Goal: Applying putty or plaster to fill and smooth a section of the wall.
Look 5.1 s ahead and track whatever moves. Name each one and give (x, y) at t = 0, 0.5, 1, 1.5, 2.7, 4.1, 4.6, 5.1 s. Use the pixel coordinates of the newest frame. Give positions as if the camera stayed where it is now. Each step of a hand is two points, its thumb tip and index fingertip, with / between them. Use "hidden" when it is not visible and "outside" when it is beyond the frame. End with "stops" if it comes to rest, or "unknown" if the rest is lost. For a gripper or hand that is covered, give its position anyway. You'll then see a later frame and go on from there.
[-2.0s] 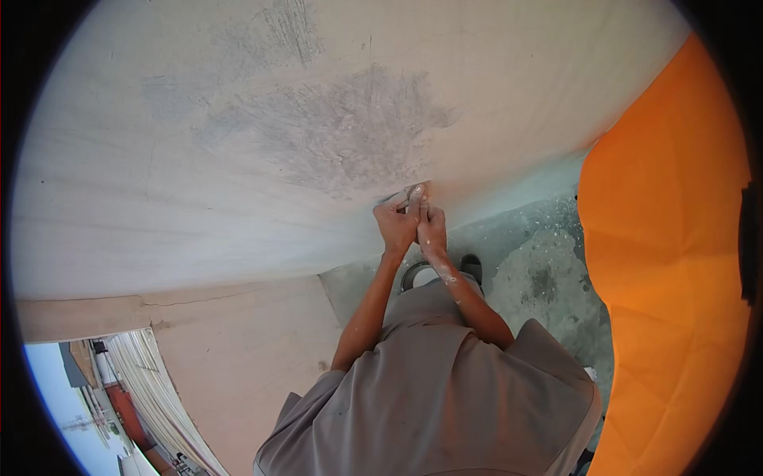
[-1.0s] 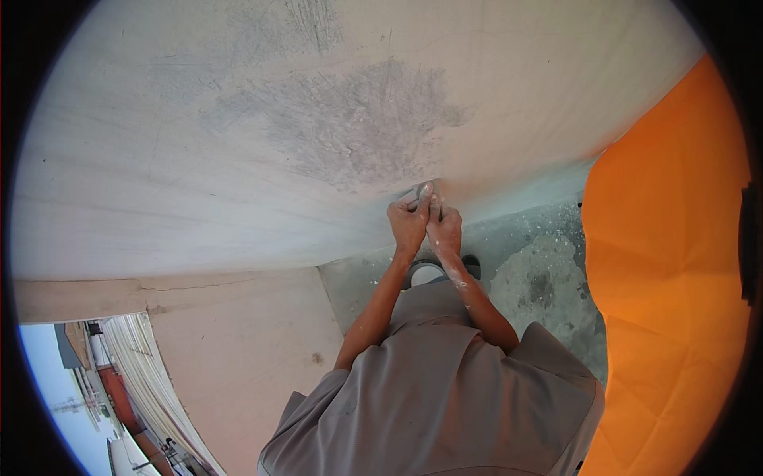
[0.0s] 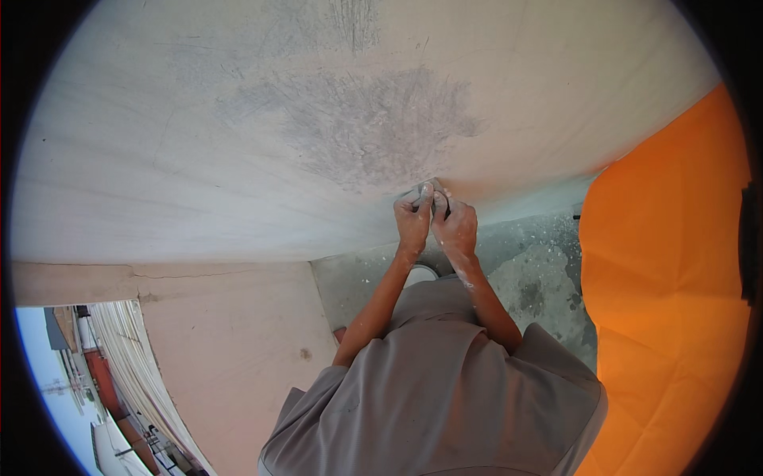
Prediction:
left hand: (428, 186)/(438, 200) (428, 193)/(425, 201) (434, 191)/(422, 199) (435, 188)/(437, 207) (437, 189)/(447, 196) (434, 194)/(434, 199) (436, 193)/(436, 206) (436, 194)/(442, 205)
right hand: (438, 194)/(443, 205) (428, 205)/(412, 217) (430, 197)/(411, 213) (442, 196)/(442, 212) (447, 196)/(457, 209) (441, 200)/(420, 216) (446, 202)/(422, 218) (442, 205)/(436, 221)

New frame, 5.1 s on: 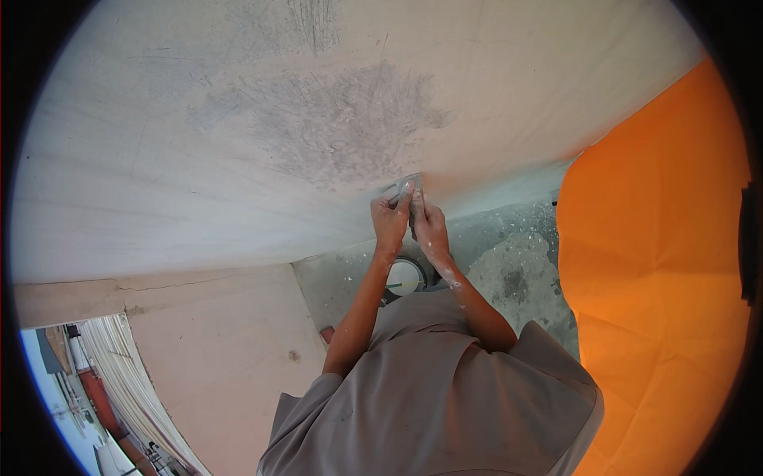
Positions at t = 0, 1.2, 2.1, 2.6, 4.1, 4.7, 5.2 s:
metal putty knife: (411, 189) (407, 185) (404, 191) (412, 202) (354, 180) (364, 181) (342, 160)
left hand: (410, 186)/(416, 196) (406, 181)/(403, 181) (404, 192)/(405, 207) (336, 178)/(357, 179) (286, 212)/(297, 208) (289, 203)/(298, 193) (323, 156)/(339, 163)
right hand: (416, 196)/(412, 213) (405, 201)/(389, 211) (411, 201)/(408, 220) (423, 209)/(430, 215) (362, 199)/(381, 202) (366, 197)/(385, 226) (341, 174)/(341, 179)

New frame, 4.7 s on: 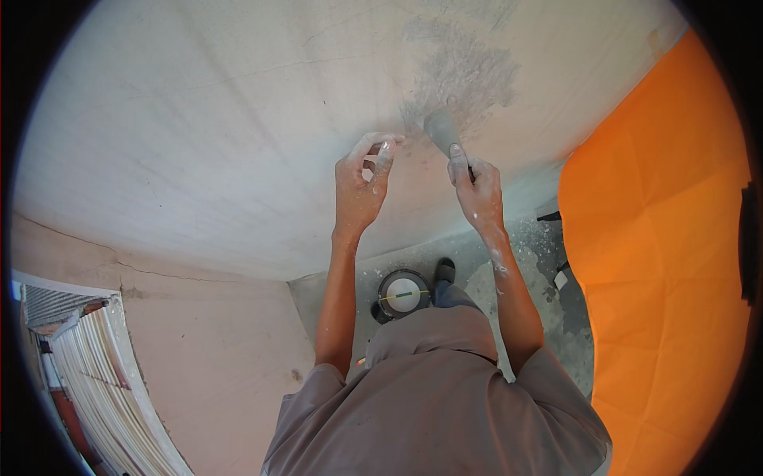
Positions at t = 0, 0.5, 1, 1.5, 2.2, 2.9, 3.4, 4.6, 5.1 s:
metal putty knife: (449, 140) (434, 122) (435, 107) (429, 127) (433, 126) (433, 128) (429, 116) (440, 122) (420, 101)
left hand: (395, 144)/(398, 140) (427, 112)/(431, 124) (430, 99)/(432, 108) (423, 120)/(432, 128) (428, 116)/(433, 127) (430, 118)/(435, 131) (424, 113)/(433, 127) (433, 111)/(446, 120) (410, 94)/(430, 100)
right hand: (453, 150)/(460, 181) (433, 132)/(423, 142) (434, 117)/(422, 131) (434, 134)/(424, 164) (436, 136)/(421, 166) (435, 139)/(422, 167) (434, 129)/(424, 161) (446, 129)/(438, 158) (430, 104)/(446, 142)

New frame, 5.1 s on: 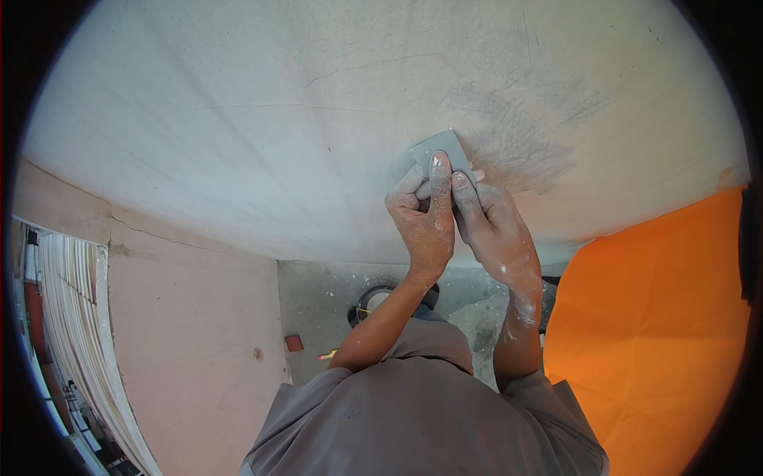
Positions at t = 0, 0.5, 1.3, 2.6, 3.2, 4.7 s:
left hand: (440, 160)/(462, 171) (434, 160)/(454, 172) (437, 165)/(443, 176) (452, 154)/(447, 177) (461, 145)/(460, 166) (450, 146)/(457, 160)
right hand: (459, 175)/(462, 221) (450, 176)/(451, 221) (446, 183)/(427, 228) (452, 174)/(429, 215) (463, 166)/(437, 210) (458, 165)/(440, 214)

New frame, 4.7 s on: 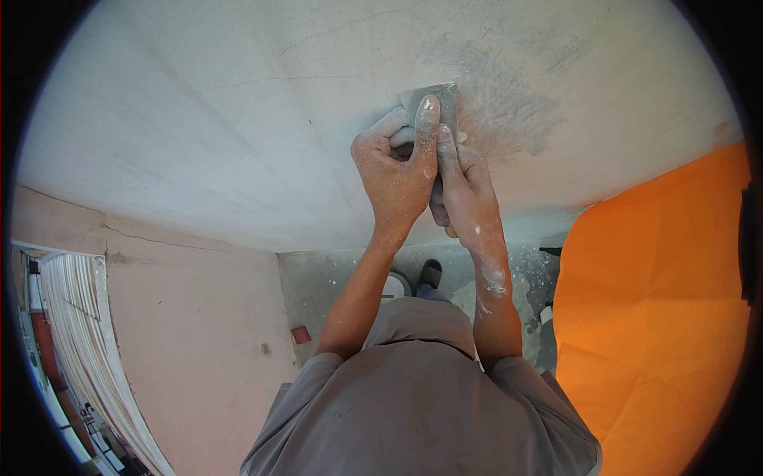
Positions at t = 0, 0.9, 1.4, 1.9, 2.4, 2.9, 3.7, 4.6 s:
metal putty knife: (438, 124) (434, 125) (434, 134) (431, 134) (436, 140) (431, 126) (431, 130) (439, 128)
right hand: (444, 127)/(431, 180) (441, 131)/(429, 184) (437, 132)/(428, 180) (437, 134)/(427, 182) (443, 139)/(436, 198) (438, 136)/(431, 183) (436, 133)/(429, 189) (447, 130)/(428, 182)

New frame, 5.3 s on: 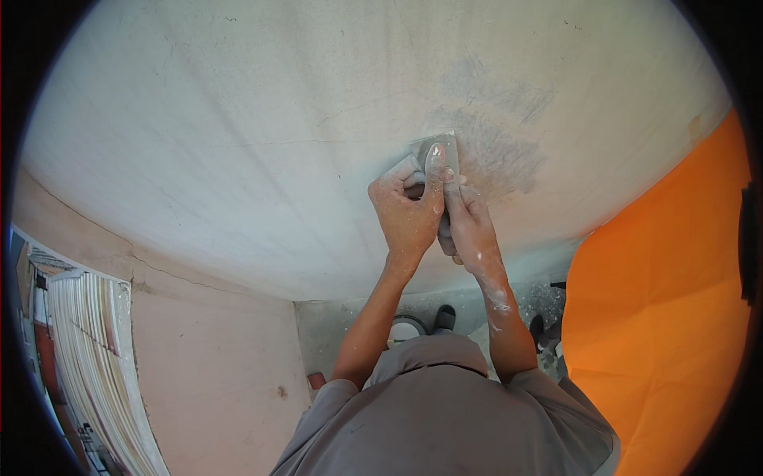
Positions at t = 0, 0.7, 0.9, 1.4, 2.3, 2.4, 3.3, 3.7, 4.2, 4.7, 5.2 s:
metal putty knife: (444, 168) (432, 192) (433, 178) (426, 200) (426, 196) (430, 208) (433, 200) (436, 186) (433, 185) (431, 206) (430, 204)
left hand: (442, 158)/(448, 168) (432, 177)/(440, 195) (429, 168)/(440, 186) (427, 181)/(435, 203) (428, 179)/(431, 199) (431, 190)/(433, 207) (437, 176)/(433, 197) (439, 163)/(438, 189) (437, 173)/(433, 197) (436, 184)/(431, 205) (433, 187)/(431, 207)
right hand: (450, 174)/(439, 222) (439, 191)/(428, 231) (438, 182)/(435, 225) (436, 197)/(436, 244) (434, 197)/(431, 238) (436, 207)/(431, 247) (438, 195)/(427, 238) (438, 185)/(434, 228) (438, 191)/(432, 234) (434, 203)/(430, 242) (433, 202)/(432, 242)

